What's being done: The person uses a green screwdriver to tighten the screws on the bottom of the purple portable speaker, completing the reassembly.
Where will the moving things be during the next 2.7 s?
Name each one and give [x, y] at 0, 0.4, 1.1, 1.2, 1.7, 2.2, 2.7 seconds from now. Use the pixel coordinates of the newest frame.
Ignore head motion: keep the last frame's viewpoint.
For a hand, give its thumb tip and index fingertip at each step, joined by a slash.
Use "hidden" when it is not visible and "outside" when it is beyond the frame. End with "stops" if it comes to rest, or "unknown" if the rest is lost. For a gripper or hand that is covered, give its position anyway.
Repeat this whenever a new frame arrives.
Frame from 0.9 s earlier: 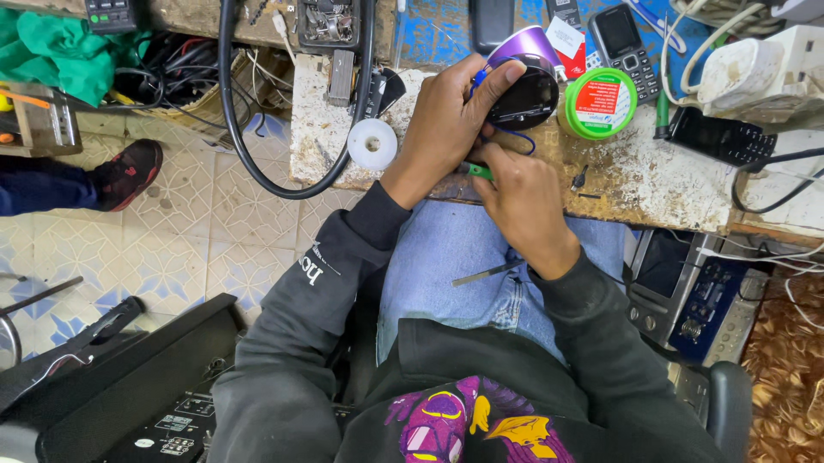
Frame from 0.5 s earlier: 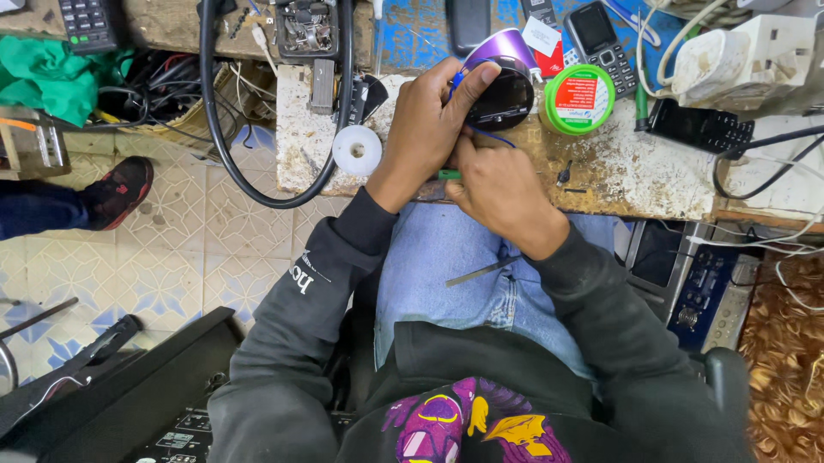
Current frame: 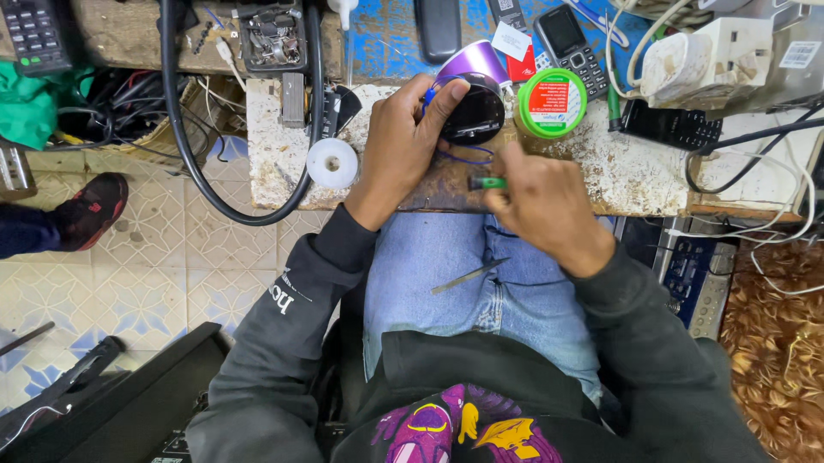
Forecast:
green screwdriver with black cap: [493, 184] [533, 173] [639, 179] [633, 194] [590, 158] [597, 157] [584, 160]
purple portable speaker with black base: [471, 94] [482, 98] [495, 95] stops
left hand: [461, 87]/[434, 119] [474, 102]/[448, 137] [481, 119]/[454, 157] [482, 119]/[455, 158] [488, 122]/[459, 159] [493, 132]/[466, 159] [496, 139]/[487, 126]
right hand: [491, 187]/[505, 173] [523, 166]/[531, 157] [652, 167]/[606, 155] [656, 186]/[607, 169] [586, 163]/[609, 162] [599, 166]/[619, 163] [593, 169]/[608, 167]

